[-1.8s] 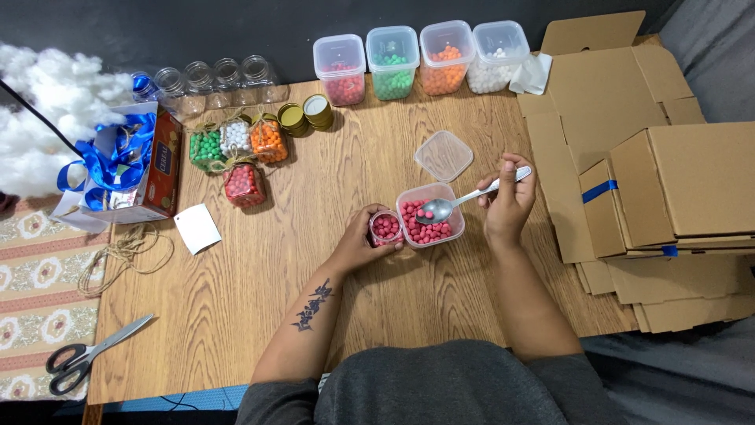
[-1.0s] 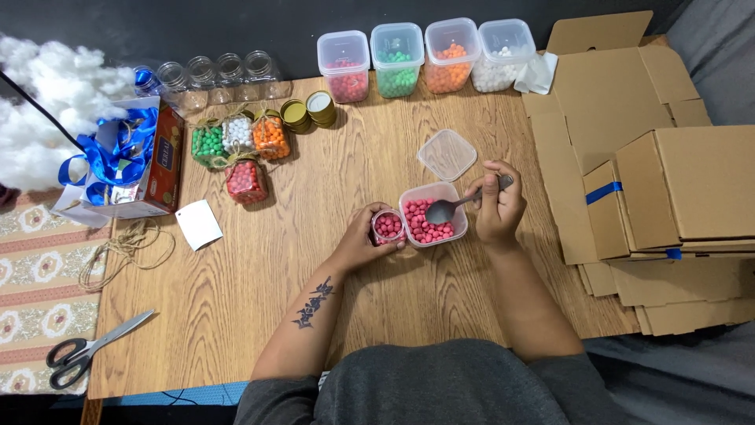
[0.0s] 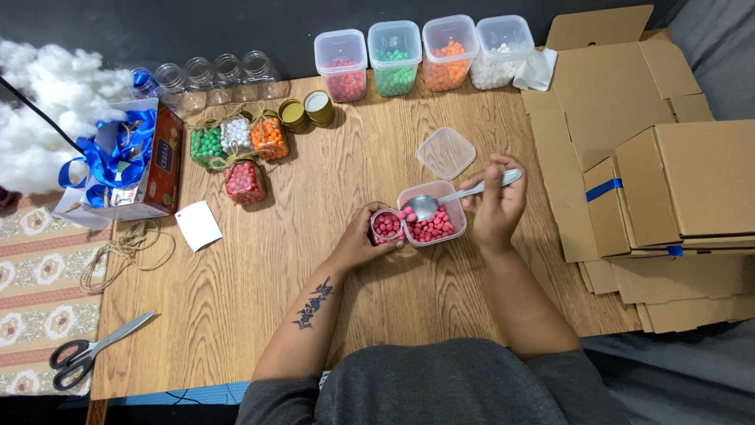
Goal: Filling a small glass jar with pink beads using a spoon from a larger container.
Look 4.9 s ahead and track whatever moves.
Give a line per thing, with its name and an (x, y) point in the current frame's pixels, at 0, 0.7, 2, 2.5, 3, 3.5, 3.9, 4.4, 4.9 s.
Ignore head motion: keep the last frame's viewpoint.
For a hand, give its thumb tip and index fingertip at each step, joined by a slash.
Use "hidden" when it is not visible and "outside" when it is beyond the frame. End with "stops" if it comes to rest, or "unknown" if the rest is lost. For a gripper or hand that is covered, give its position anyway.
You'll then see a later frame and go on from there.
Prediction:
metal spoon: (462, 194) (463, 200) (467, 199) (450, 209) (435, 208) (454, 204) (437, 204) (453, 212) (450, 201)
right hand: (501, 169)/(497, 160) (486, 178)/(479, 170) (493, 195)/(491, 183) (455, 226)/(457, 208) (445, 206)/(437, 199) (491, 208)/(478, 190) (435, 200)/(438, 203) (473, 212)/(471, 211) (447, 194)/(448, 195)

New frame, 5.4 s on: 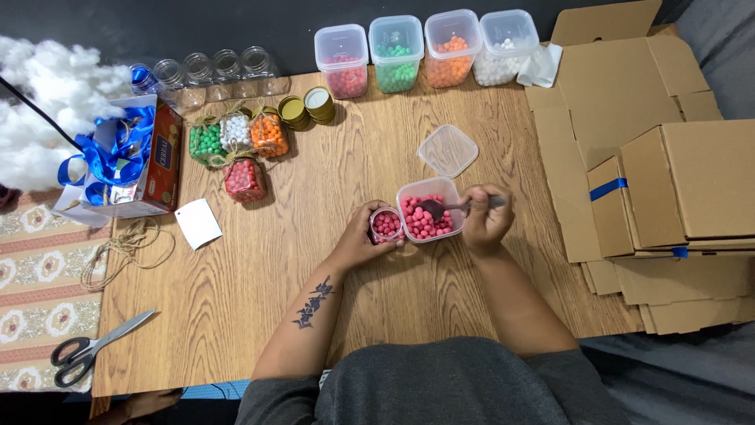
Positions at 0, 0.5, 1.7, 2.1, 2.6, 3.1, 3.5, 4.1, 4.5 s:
metal spoon: (461, 207) (462, 201) (432, 216) (466, 202) (464, 201) (476, 195) (454, 204) (460, 204) (468, 200)
right hand: (483, 191)/(475, 194) (477, 181)/(474, 185) (443, 219)/(460, 212) (490, 207)/(495, 198) (489, 177)/(485, 178) (524, 172)/(518, 171) (484, 197)/(493, 192) (469, 190)/(475, 189) (493, 174)/(493, 176)

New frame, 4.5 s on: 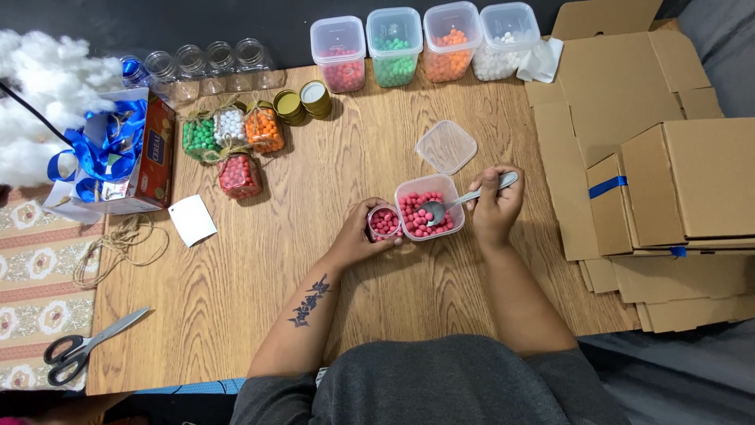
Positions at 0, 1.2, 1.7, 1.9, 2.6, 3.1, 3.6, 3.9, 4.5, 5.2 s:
metal spoon: (467, 197) (465, 199) (469, 194) (475, 191) (456, 211) (463, 197) (471, 193) (467, 196) (458, 204) (473, 196)
right hand: (494, 171)/(493, 173) (477, 198)/(483, 194) (504, 167)/(500, 170) (518, 162)/(511, 165) (485, 228)/(489, 214) (488, 174)/(486, 174) (517, 164)/(509, 164) (510, 181)/(510, 180) (466, 200)/(466, 193) (515, 173)/(510, 173)

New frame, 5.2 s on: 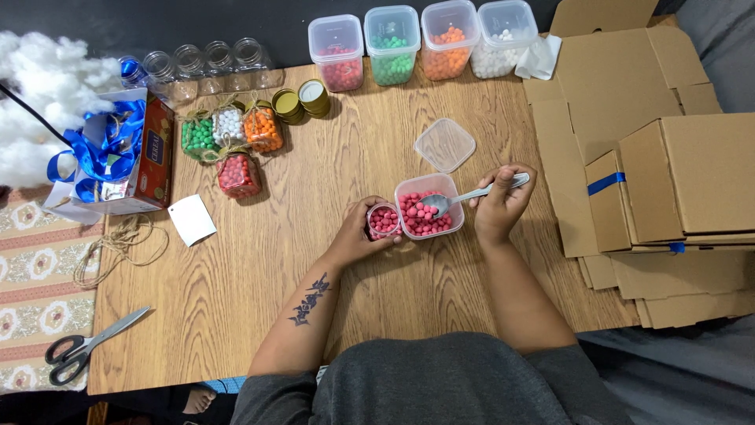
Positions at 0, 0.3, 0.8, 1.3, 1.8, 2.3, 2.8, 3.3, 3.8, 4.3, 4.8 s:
metal spoon: (472, 194) (477, 192) (464, 199) (440, 213) (462, 198) (475, 191) (463, 197) (467, 199) (471, 195) (471, 192) (456, 216)
right hand: (514, 170)/(509, 170) (527, 172)/(524, 171) (499, 185)/(504, 186) (459, 238)/(473, 228) (481, 178)/(478, 185) (523, 168)/(511, 171) (508, 186)/(507, 184) (494, 210)/(494, 199) (507, 169)/(497, 173) (524, 172)/(517, 174) (476, 236)/(483, 227)

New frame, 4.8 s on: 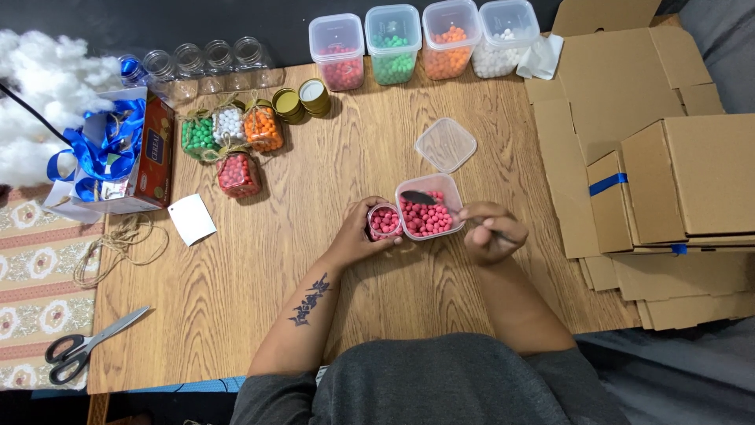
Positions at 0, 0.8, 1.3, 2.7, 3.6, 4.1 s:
metal spoon: (458, 216) (470, 192) (477, 188) (457, 195) (463, 190) (470, 183)
right hand: (478, 237)/(485, 227) (504, 165)/(504, 170) (527, 165)/(522, 167) (484, 181)/(470, 173) (481, 187)/(480, 168) (497, 162)/(499, 143)

